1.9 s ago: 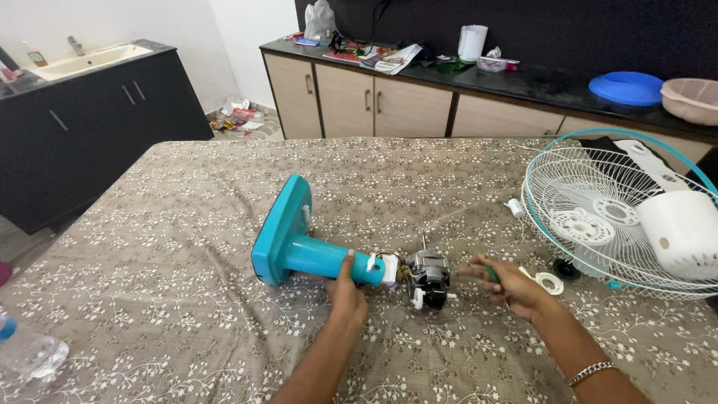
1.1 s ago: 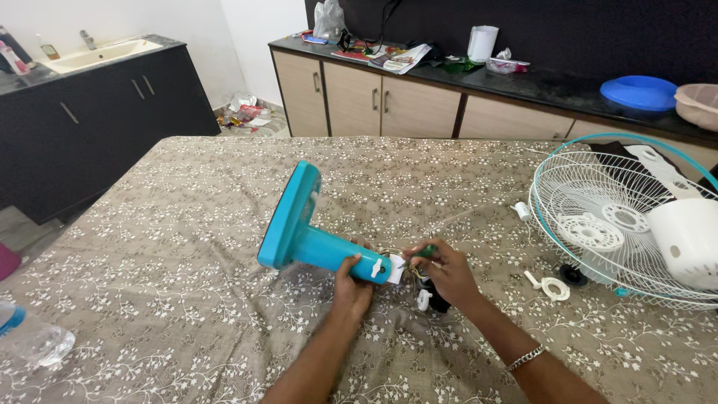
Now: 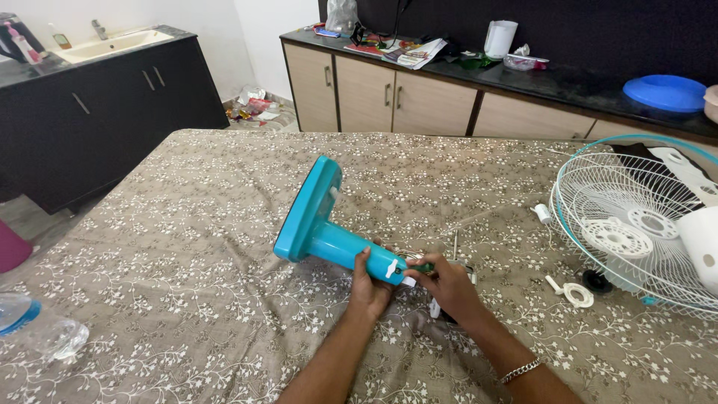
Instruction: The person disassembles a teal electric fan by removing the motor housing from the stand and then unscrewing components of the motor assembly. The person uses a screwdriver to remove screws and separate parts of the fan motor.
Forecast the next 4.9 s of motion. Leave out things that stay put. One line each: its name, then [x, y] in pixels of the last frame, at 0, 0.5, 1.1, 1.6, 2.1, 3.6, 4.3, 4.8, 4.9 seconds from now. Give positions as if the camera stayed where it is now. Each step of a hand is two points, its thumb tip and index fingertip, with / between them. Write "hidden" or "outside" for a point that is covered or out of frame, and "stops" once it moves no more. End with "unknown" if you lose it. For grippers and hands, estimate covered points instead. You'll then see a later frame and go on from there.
green-handled screwdriver: [423, 267] [415, 266] [405, 266] [405, 268] hidden hidden hidden [398, 262] [400, 263]
right hand: [410, 275]/[421, 262] [402, 277]/[409, 256] [397, 275]/[392, 260] [406, 271]/[411, 275] [395, 266]/[407, 280] [407, 274]/[401, 273] [401, 253]/[415, 272] [392, 271]/[383, 251] [395, 274]/[395, 260]

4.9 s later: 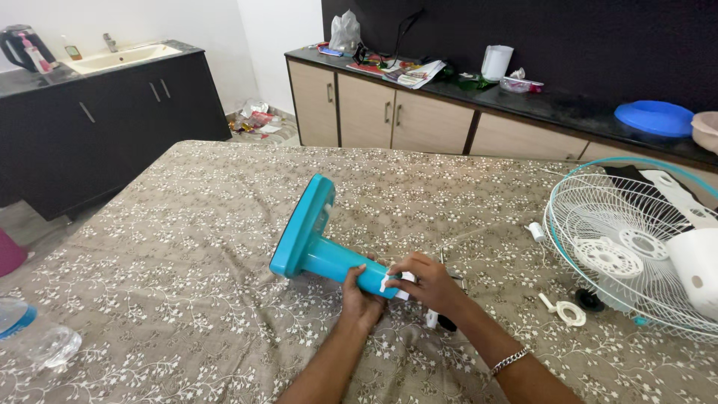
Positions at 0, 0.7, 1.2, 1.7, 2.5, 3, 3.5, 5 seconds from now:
green-handled screwdriver: [395, 276] [404, 276] [406, 269] [401, 268] [398, 263] [405, 271] [405, 263] [409, 266]
left hand: [362, 266]/[371, 256] [362, 263]/[376, 254] [376, 266]/[389, 267] [380, 266]/[387, 267] [375, 268]/[386, 269] [379, 278]/[387, 273] [379, 269]/[387, 270] [385, 276]/[390, 273]
right hand: [390, 286]/[390, 273] [406, 283]/[404, 261] [405, 275]/[400, 264] [405, 275]/[398, 260] [399, 278]/[398, 268] [401, 281]/[399, 271] [403, 270]/[404, 255] [406, 278]/[408, 267]

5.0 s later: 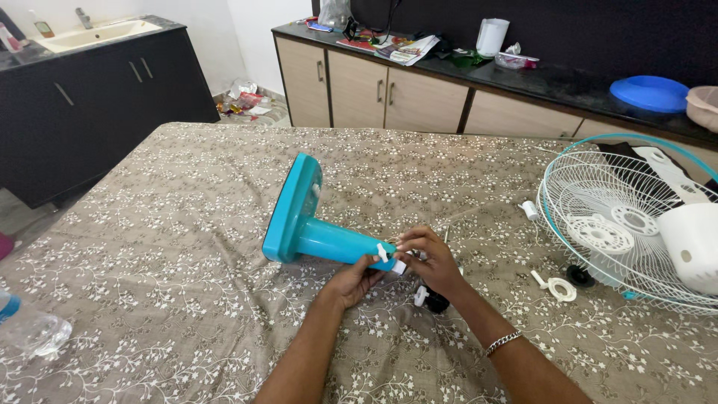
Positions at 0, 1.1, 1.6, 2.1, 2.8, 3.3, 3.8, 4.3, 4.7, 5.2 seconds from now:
green-handled screwdriver: [402, 247] [402, 246] [403, 237] [419, 229] [430, 227] [404, 244] [399, 246] [433, 232] [443, 257] [448, 262]
long metal bolt: hidden hidden hidden hidden hidden hidden hidden hidden [396, 254] [419, 254]
left hand: [377, 258]/[382, 254] [375, 256]/[382, 255] [374, 249]/[383, 248] [373, 239]/[386, 257] [371, 245]/[379, 266] [375, 247]/[377, 267] [373, 249]/[374, 267] [384, 272]/[393, 276] [407, 258]/[402, 241] [418, 258]/[417, 247]
right hand: [398, 259]/[400, 248] [396, 256]/[400, 243] [404, 246]/[402, 228] [424, 227]/[425, 215] [418, 225]/[411, 224] [391, 246]/[394, 235] [391, 254]/[395, 242] [420, 230]/[420, 230] [430, 252]/[426, 243] [431, 256]/[428, 251]

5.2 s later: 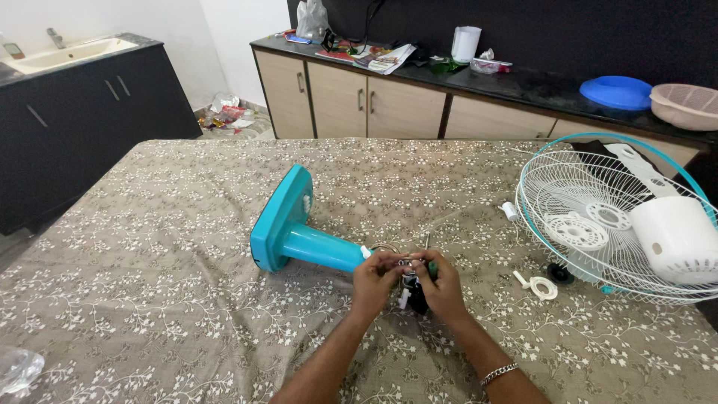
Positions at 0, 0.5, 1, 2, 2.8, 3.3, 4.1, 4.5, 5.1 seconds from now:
green-handled screwdriver: [432, 269] [420, 283] [414, 285] [416, 289] [417, 290] [414, 293] [424, 294] [422, 293] [419, 288]
long metal bolt: [404, 263] [395, 266] [394, 268] [400, 271] [397, 273] [397, 276] [404, 278] [403, 277] [399, 274]
left hand: [403, 267]/[401, 256] [389, 268]/[388, 257] [390, 273]/[391, 260] [394, 282]/[395, 272] [390, 278]/[380, 249] [393, 279]/[384, 249] [398, 282]/[393, 256] [396, 278]/[400, 275] [392, 274]/[397, 267]
right hand: [416, 264]/[413, 259] [405, 277]/[405, 265] [410, 286]/[406, 265] [404, 283]/[405, 270] [406, 281]/[403, 270] [405, 283]/[405, 276] [409, 281]/[409, 283] [409, 280]/[410, 281] [403, 287]/[415, 264]

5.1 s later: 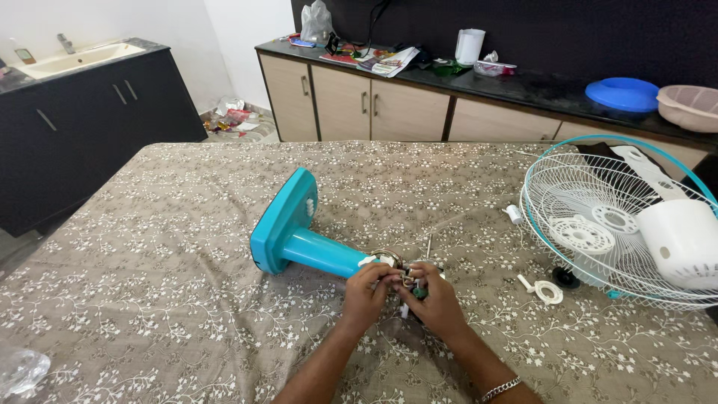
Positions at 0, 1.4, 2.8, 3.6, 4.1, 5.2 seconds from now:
green-handled screwdriver: [418, 291] [424, 288] [427, 278] [427, 278] [422, 281] [455, 293]
long metal bolt: [398, 277] [404, 275] [396, 275] [399, 275] [398, 274] [431, 289]
left hand: [391, 277]/[396, 270] [397, 279]/[398, 272] [390, 276]/[391, 268] [391, 278]/[391, 270] [391, 278]/[390, 272] [421, 290]/[418, 289]
right hand: [402, 290]/[414, 267] [412, 282]/[415, 276] [404, 281]/[419, 266] [406, 278]/[417, 266] [406, 280]/[409, 272] [436, 298]/[439, 287]

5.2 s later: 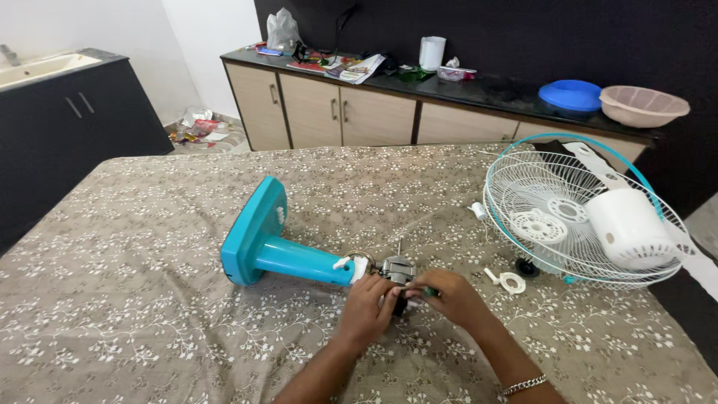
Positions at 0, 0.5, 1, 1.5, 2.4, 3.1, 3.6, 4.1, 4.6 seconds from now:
teal fan stand: [271, 249] [271, 249] [271, 249] [271, 249] [262, 255] stops
green-handled screwdriver: [429, 292] [501, 260] [493, 260] [429, 263] [344, 273] [345, 275] [341, 280] [344, 278] [347, 277]
long metal bolt: [405, 290] [433, 282] [460, 275] [485, 268] stops
left hand: [395, 291]/[393, 290] [393, 275]/[388, 276] [324, 260]/[319, 256] [287, 273]/[274, 275] [321, 270]/[324, 255] [322, 272]/[323, 252] [323, 275]/[324, 253] [322, 271]/[322, 253] [322, 269]/[322, 254]
right hand: [411, 298]/[413, 287] [488, 267]/[497, 265] [484, 266]/[491, 259] [412, 268]/[417, 262] [329, 287]/[331, 259] [328, 282]/[345, 258] [346, 280]/[330, 278] [334, 286]/[338, 257] [335, 284]/[351, 258]

